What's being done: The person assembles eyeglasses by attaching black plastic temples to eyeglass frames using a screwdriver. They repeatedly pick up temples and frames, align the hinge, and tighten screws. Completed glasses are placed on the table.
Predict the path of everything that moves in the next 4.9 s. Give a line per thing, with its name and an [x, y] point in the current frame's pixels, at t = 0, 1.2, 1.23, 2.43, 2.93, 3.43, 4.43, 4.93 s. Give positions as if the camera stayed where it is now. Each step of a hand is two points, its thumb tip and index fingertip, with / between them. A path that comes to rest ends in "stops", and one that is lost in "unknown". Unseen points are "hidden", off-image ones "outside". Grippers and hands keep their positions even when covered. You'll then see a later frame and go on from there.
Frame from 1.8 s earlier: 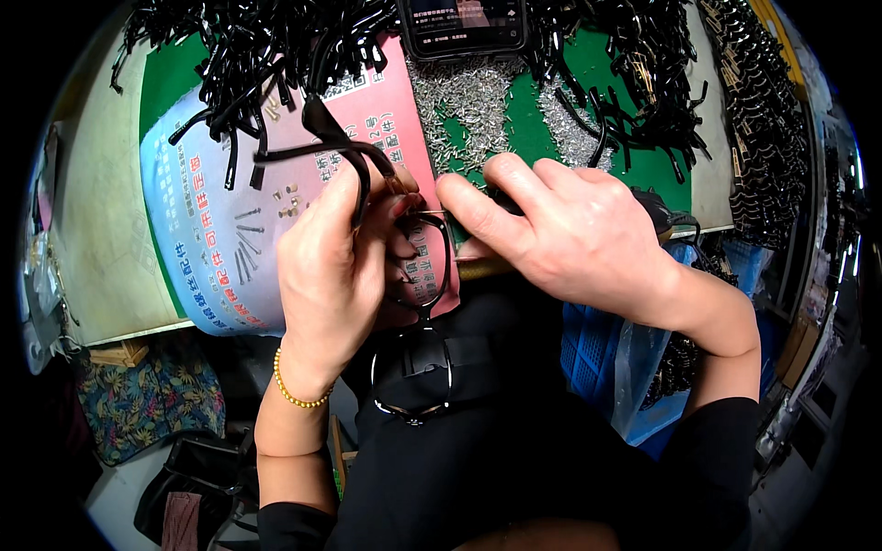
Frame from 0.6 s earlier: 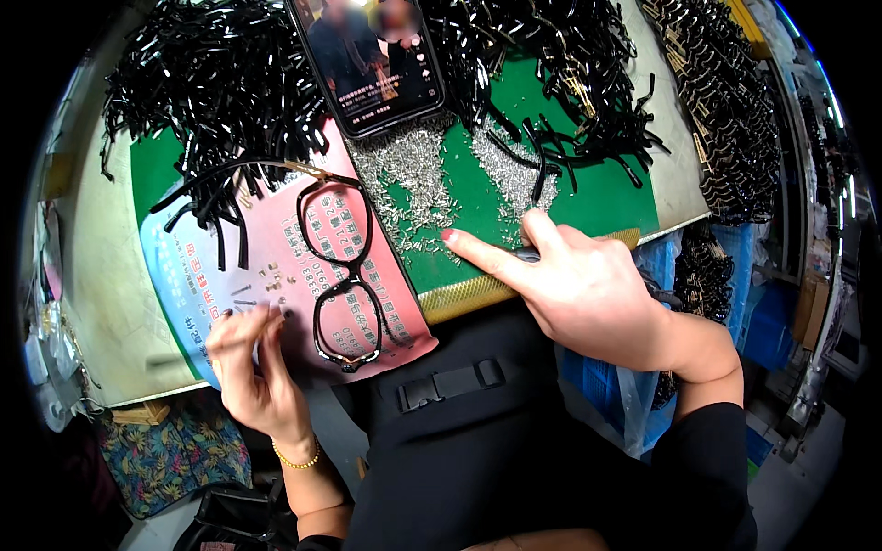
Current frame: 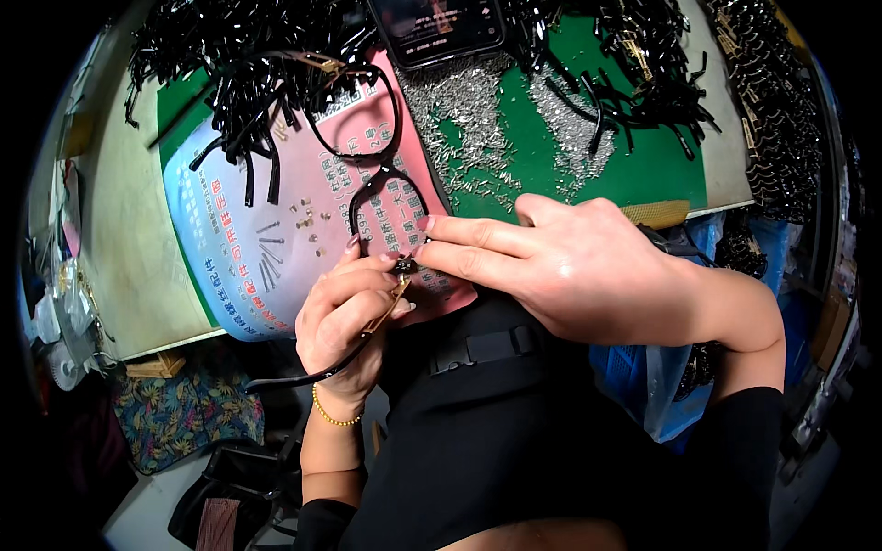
black electric screwdriver: hidden [647, 235] [646, 235] [668, 131] [697, 161] [702, 166] [703, 183] [634, 238]
black eyeglass frame: [378, 176] [379, 175] [378, 175] [174, 280] stops
black and gold temple: [338, 365] [366, 381] [365, 381] [133, 255] stops
black and gold temple: hidden hidden hidden hidden [667, 135] [677, 126] [663, 160] [575, 235]
gold temple with black tip: hidden hidden hidden hidden hidden [618, 17] [380, 138] [341, 162]
left hand: [412, 294]/[390, 290] [405, 290]/[397, 282] [404, 290]/[396, 282] [614, 42]/[629, 34] [600, 40]/[628, 36] [634, 40]/[602, 25] [364, 153]/[365, 126] [320, 181]/[326, 157]
right hand: [526, 281]/[447, 247] [506, 272]/[440, 251] [501, 270]/[439, 249] [670, 148]/[683, 142] [681, 160]/[687, 147] [668, 140]/[668, 146] [658, 183]/[642, 133] [573, 252]/[560, 225]

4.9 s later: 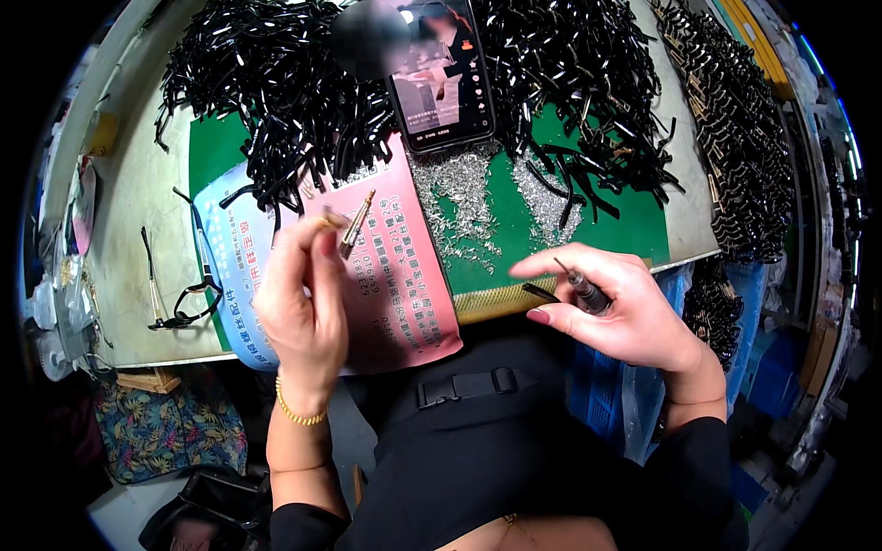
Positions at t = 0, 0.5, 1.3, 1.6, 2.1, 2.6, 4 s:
black electric screwdriver: [588, 293] [567, 305] [604, 264] [596, 269] [583, 277] [568, 286] [310, 166]
black and gold temple: [540, 292] [501, 307] [458, 248] [500, 213] [495, 240] [492, 232] [300, 268]
gold temple with black tip: [357, 225] [354, 223] [354, 223] [354, 223] [354, 223] [354, 223] [304, 234]
left hand: [341, 240]/[347, 220] [464, 324]/[468, 318] [455, 303]/[461, 286] [503, 274]/[506, 258] [500, 296]/[500, 282] [478, 284]/[486, 266] [301, 251]/[299, 236]
right hand: [538, 306]/[528, 284] [523, 322]/[505, 299] [584, 289]/[565, 257] [588, 278]/[557, 245] [587, 283]/[556, 250] [563, 292]/[529, 254] [370, 195]/[370, 180]

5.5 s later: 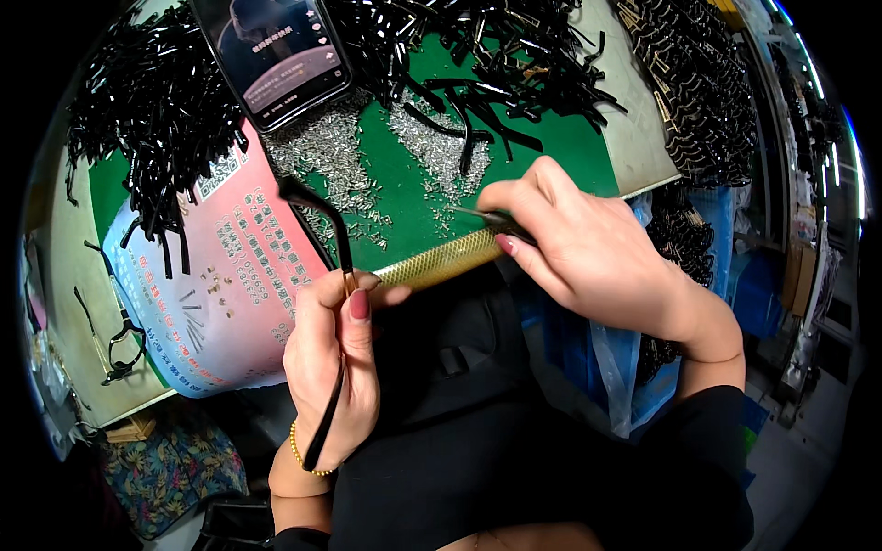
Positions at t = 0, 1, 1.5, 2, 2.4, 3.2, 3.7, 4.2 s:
black electric screwdriver: [507, 225] hidden hidden [488, 249] [483, 252] [400, 342] [466, 222] [451, 222]
black eyeglass frame: hidden hidden hidden hidden hidden [286, 303] [290, 288] [303, 296]
black and gold temple: [340, 237] [384, 195] [369, 182] [391, 181] hidden hidden [341, 201] [137, 259]
gold temple with black tip: [328, 406] [379, 338] [302, 311] [349, 332] [293, 353] [187, 389] [325, 313] [148, 287]
left hand: [362, 295]/[367, 280] [409, 252]/[407, 233] [372, 260]/[388, 242] [388, 262]/[389, 221] [345, 275]/[349, 241] [205, 304]/[199, 264] [322, 258]/[334, 247] [191, 255]/[188, 233]
right hand: [511, 239]/[494, 207] [524, 230]/[474, 197] [508, 238]/[456, 202] [472, 269]/[428, 221] [477, 263]/[470, 194] [379, 387]/[376, 353] [482, 249]/[405, 214] [475, 244]/[381, 212]

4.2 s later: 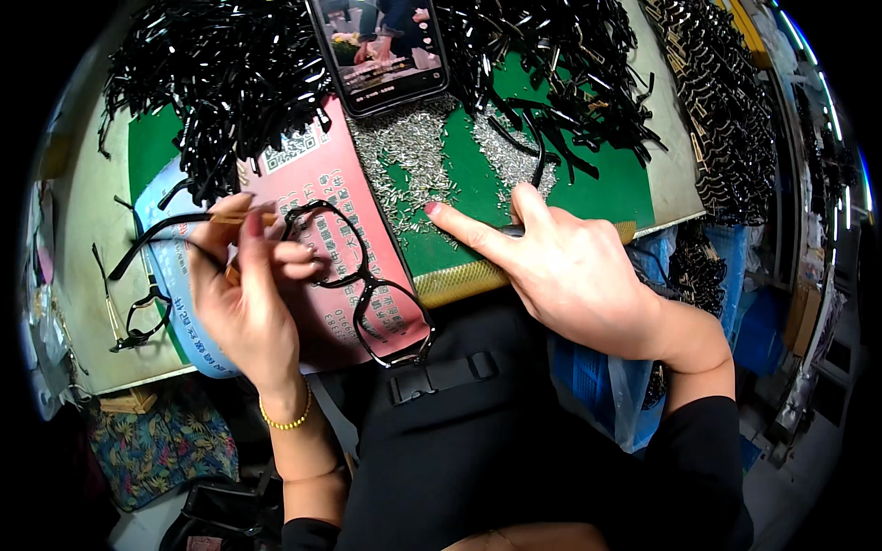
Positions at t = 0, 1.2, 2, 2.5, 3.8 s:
black electric screwdriver: [513, 230] [460, 254] [499, 215] [519, 237] [460, 252]
black eyeglass frame: [364, 282] [386, 348] [417, 354] [387, 366] [368, 349]
black and gold temple: [186, 220] [301, 251] [365, 265] [304, 183] [280, 200]
gold temple with black tip: [200, 251] [318, 241] [323, 227] [327, 219] [295, 220]
left hand: [251, 226]/[247, 203] [344, 254]/[356, 243] [377, 253]/[392, 236] [367, 250]/[371, 243] [347, 241]/[342, 233]
right hand: [529, 253]/[451, 212] [474, 274]/[398, 256] [508, 236]/[481, 195] [512, 257]/[458, 230] [469, 271]/[389, 254]

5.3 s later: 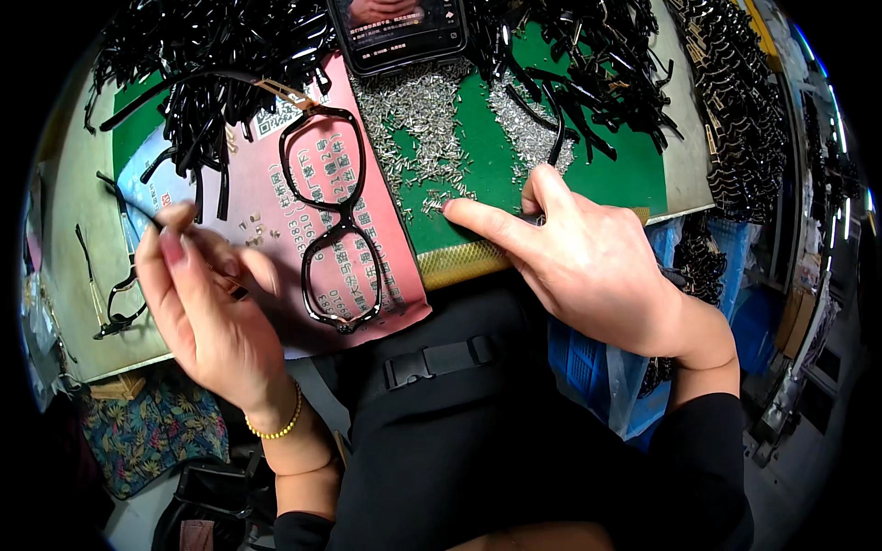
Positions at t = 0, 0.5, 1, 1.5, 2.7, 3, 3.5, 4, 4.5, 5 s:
black electric screwdriver: [532, 219] [507, 244] [555, 218] [556, 219] [608, 234] [606, 229] [604, 230] [607, 226] [466, 270] [610, 195]
black eyeglass frame: [339, 218] [339, 218] [339, 218] [323, 190] [325, 184] [326, 184] [328, 178] [328, 182] [310, 220] [185, 250]
black and gold temple: [214, 76] [214, 76] [214, 76] [152, 105] [156, 103] [162, 98] [153, 108] [154, 98] [218, 89] [152, 137]
gold temple with black tip: [172, 237] [190, 299] [355, 445] [326, 402] [331, 410] [332, 406] [329, 330] [339, 405] hidden hidden
left hand: [160, 255]/[172, 212] [252, 272]/[249, 254] [368, 375]/[355, 379] [364, 317]/[350, 325] [375, 325]/[356, 312] [376, 329]/[355, 317] [354, 309]/[340, 294] [363, 310]/[352, 303] [343, 332]/[329, 329] [122, 269]/[113, 253]
right hand: [513, 241]/[463, 208] [526, 250]/[476, 211] [535, 236]/[492, 204] [542, 245]/[474, 202] [468, 287]/[388, 281] [463, 286]/[387, 279] [470, 287]/[391, 280] [460, 277]/[392, 266] [461, 281]/[424, 237] [573, 202]/[574, 179]

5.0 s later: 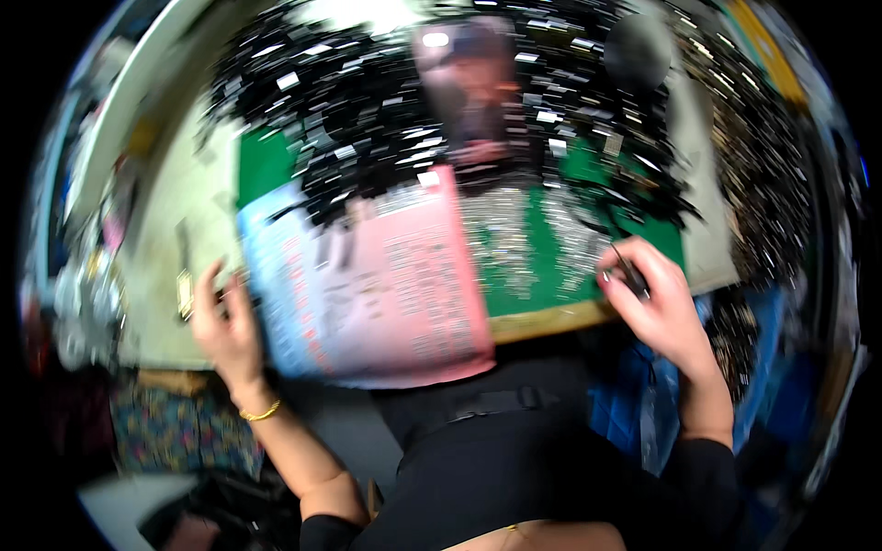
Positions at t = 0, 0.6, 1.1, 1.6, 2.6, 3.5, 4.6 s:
black electric screwdriver: [631, 277] [667, 246] [685, 266] [685, 265] [697, 262] [636, 317] [619, 300]
black eyeglass frame: [322, 279] [228, 280] stops
black and gold temple: [302, 189] [240, 212] stops
gold metal temple piece: hidden hidden hidden [628, 123] [545, 155] [401, 259] [401, 259]
black and gold temple: hidden hidden [669, 223] [674, 225] [678, 227] [570, 314] [542, 277]
left hand: [234, 278]/[225, 263] [602, 159]/[602, 139] [600, 154]/[613, 135] [617, 128]/[607, 122] [512, 160]/[513, 158] [532, 332]/[551, 310] [534, 322]/[535, 290]
right hand: [604, 283]/[606, 265] [652, 246]/[665, 238] [663, 244]/[660, 221] [661, 243]/[655, 238] [660, 250]/[668, 256] [593, 321]/[596, 304] [608, 320]/[580, 290]

